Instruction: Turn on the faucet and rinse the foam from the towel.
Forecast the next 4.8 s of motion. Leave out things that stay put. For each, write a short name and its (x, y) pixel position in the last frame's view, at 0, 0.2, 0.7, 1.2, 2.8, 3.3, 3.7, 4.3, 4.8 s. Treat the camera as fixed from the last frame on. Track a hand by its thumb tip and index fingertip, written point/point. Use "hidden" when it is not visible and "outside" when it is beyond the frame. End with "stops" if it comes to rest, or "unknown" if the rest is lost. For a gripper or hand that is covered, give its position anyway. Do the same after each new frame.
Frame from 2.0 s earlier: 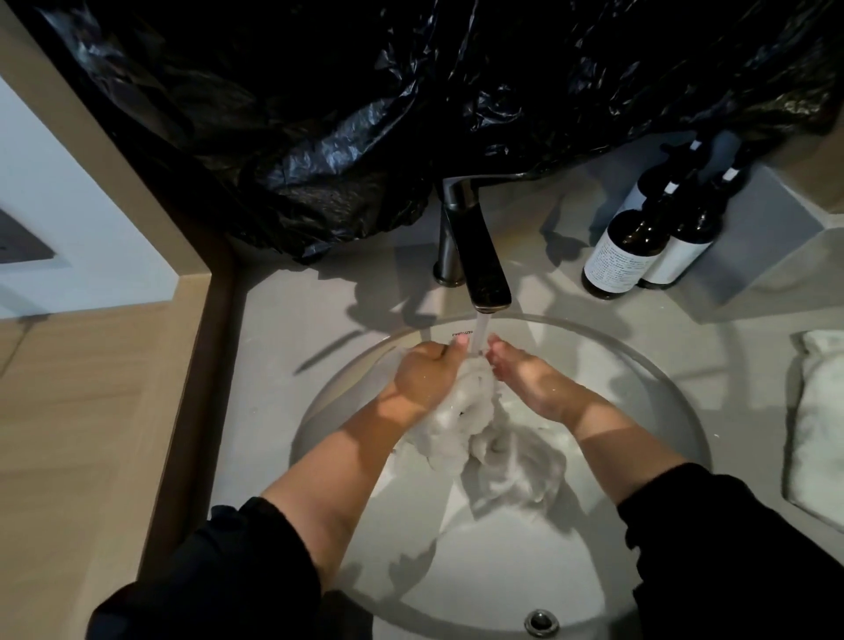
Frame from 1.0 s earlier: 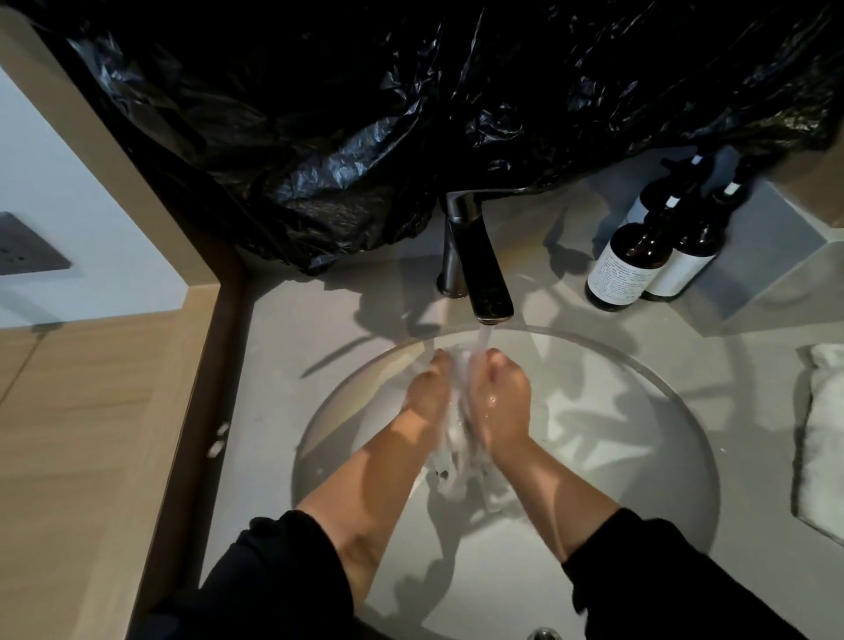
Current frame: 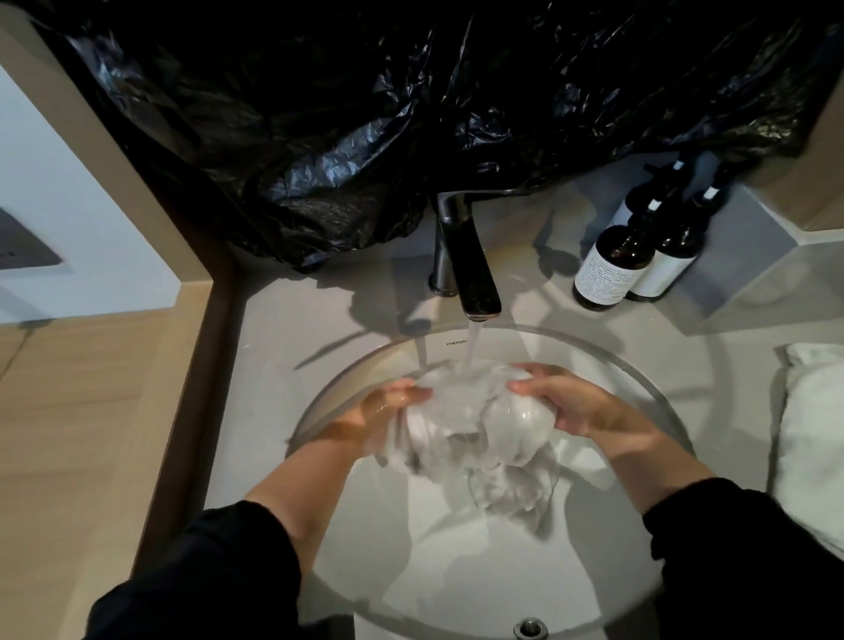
wet white towel: (477, 429) (464, 439) (459, 443) (463, 432) (486, 434) (462, 432) (468, 430) (448, 399) (471, 421)
left hand: (435, 387)/(443, 392) (443, 349)/(458, 370) (447, 368)/(462, 387) (446, 347)/(436, 368) (457, 353)/(456, 360) (449, 366)/(470, 383) (469, 391)/(469, 394) (430, 345)/(464, 362) (459, 357)/(466, 375)
right hand: (501, 389)/(491, 378) (469, 350)/(469, 360) (489, 358)/(484, 385) (454, 369)/(434, 387) (504, 338)/(497, 358) (464, 352)/(459, 372) (479, 324)/(447, 353) (449, 450)/(449, 402) (483, 352)/(481, 371)

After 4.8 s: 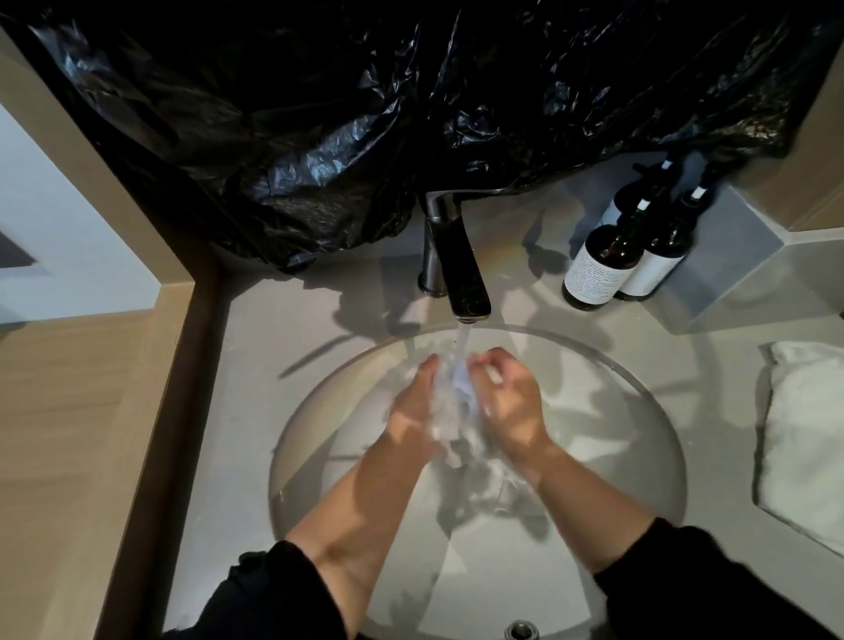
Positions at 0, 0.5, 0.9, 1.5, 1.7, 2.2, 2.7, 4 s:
wet white towel: (462, 422) (450, 428) (454, 431) (457, 416) (451, 409) (448, 410) (452, 417) (435, 429)
left hand: (450, 358)/(456, 377) (443, 346)/(448, 374) (445, 381)/(443, 380) (404, 365)/(421, 372) (431, 376)/(442, 384) (434, 379)/(438, 388) (452, 380)/(454, 396) (424, 373)/(436, 390)
right hand: (474, 353)/(471, 372) (471, 334)/(447, 367) (480, 333)/(465, 357) (509, 370)/(494, 372) (485, 345)/(484, 372) (488, 350)/(496, 337) (457, 375)/(458, 372) (463, 365)/(462, 380)

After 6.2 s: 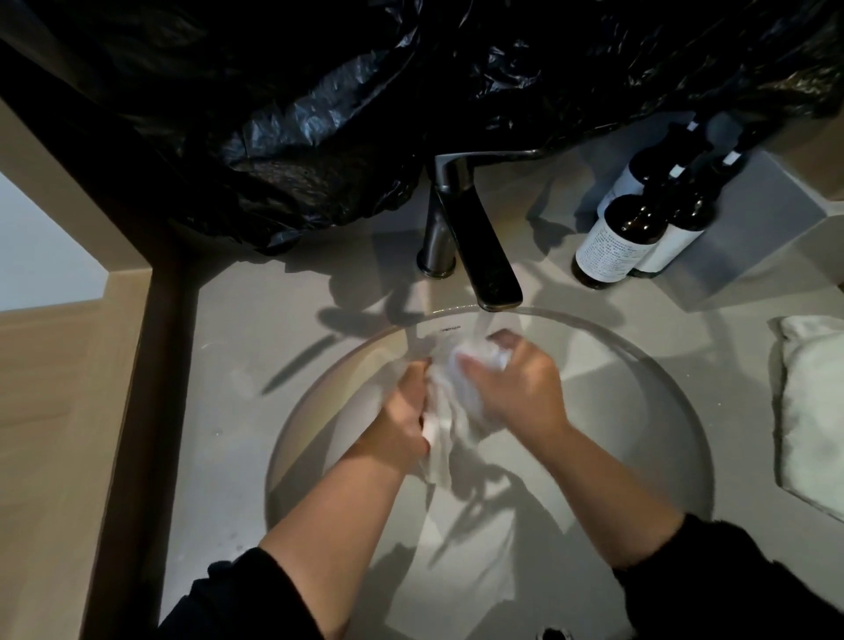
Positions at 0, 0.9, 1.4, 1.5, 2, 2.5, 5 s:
wet white towel: (456, 400) (469, 394) (457, 390) (445, 393) (463, 389) (497, 426) (481, 420)
left hand: (460, 348)/(467, 365) (463, 353)/(473, 367) (438, 352)/(445, 355) (449, 353)/(459, 361) (444, 344)/(483, 358) (483, 378)/(492, 371) (457, 356)/(457, 396)
right hand: (465, 345)/(480, 341) (504, 315)/(489, 331) (485, 331)/(491, 328) (470, 364)/(477, 345) (449, 404)/(476, 347) (497, 358)/(486, 367) (479, 365)/(476, 372)

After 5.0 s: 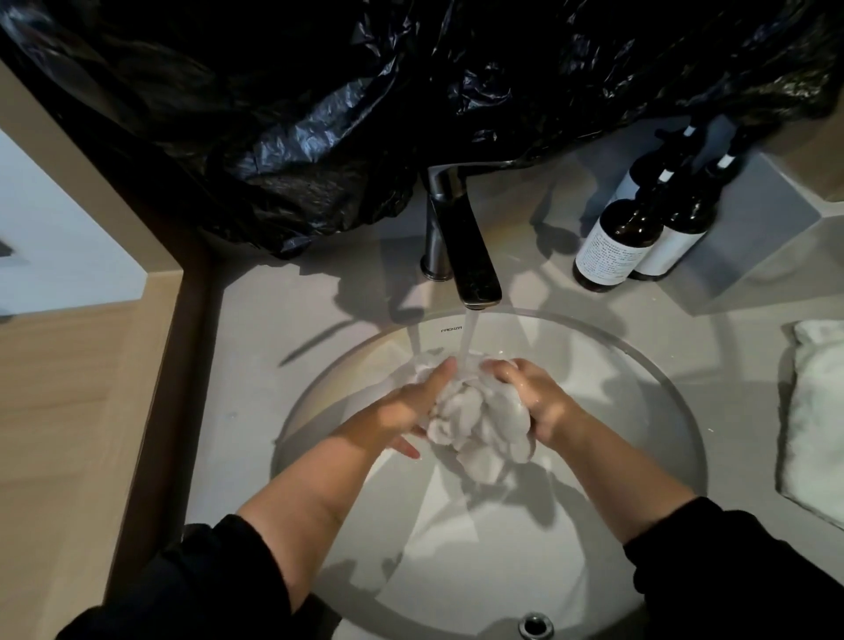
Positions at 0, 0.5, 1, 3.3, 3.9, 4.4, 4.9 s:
wet white towel: (477, 417) (463, 395) (530, 394) (468, 408) (489, 439) (487, 383) (516, 395)
left hand: (454, 354)/(457, 394) (427, 356)/(436, 360) (421, 404)/(425, 411) (424, 341)/(441, 358) (472, 428)/(478, 401) (529, 494)/(545, 416) (446, 472)/(435, 443)

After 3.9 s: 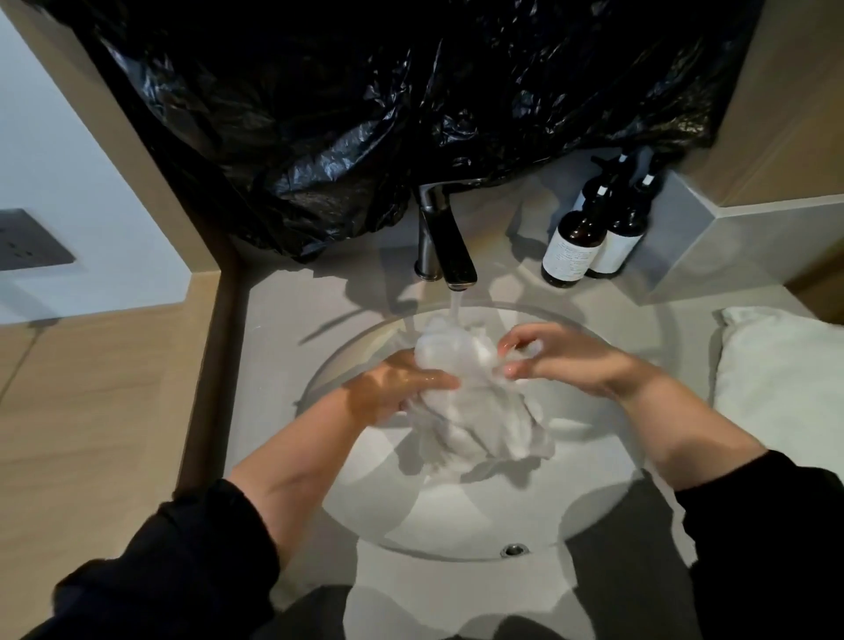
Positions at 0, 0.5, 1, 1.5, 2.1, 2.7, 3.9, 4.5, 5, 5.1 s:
wet white towel: (472, 399) (464, 329) (492, 358) (495, 388) (530, 281) (467, 377) (433, 375) (393, 382) (394, 379) (400, 377)
left hand: (458, 387)/(464, 372) (498, 413)/(512, 366) (438, 427)/(429, 407) (532, 351)/(530, 342) (546, 410)/(480, 297) (412, 425)/(420, 395) (417, 359)/(424, 360) (391, 391)/(395, 387) (399, 396)/(405, 375) (407, 392)/(414, 374)
right hand: (495, 369)/(499, 360) (527, 217)/(543, 209) (607, 291)/(607, 278) (528, 375)/(510, 332) (552, 244)/(530, 177) (572, 329)/(544, 313) (496, 325)/(486, 334) (469, 313)/(437, 336) (438, 317)/(406, 338) (440, 327)/(422, 342)

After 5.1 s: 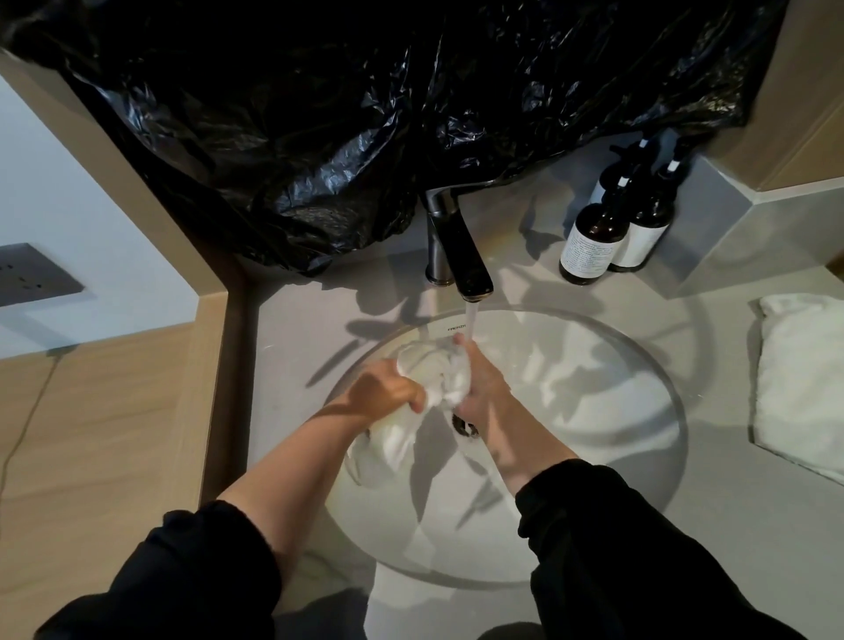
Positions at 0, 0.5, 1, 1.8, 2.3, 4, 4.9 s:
wet white towel: (417, 391) (470, 392) (412, 410) (471, 371) (453, 366) (488, 365) (486, 374)
left hand: (425, 409)/(431, 387) (490, 364)/(480, 370) (441, 357)/(418, 393) (453, 394)/(448, 384) (477, 372)/(477, 337) (465, 326)/(481, 330) (461, 311)/(481, 339)
right hand: (456, 335)/(437, 351) (542, 327)/(477, 354) (466, 333)/(445, 339) (544, 339)/(523, 346) (476, 388)/(471, 303) (488, 325)/(502, 344) (522, 318)/(524, 360)

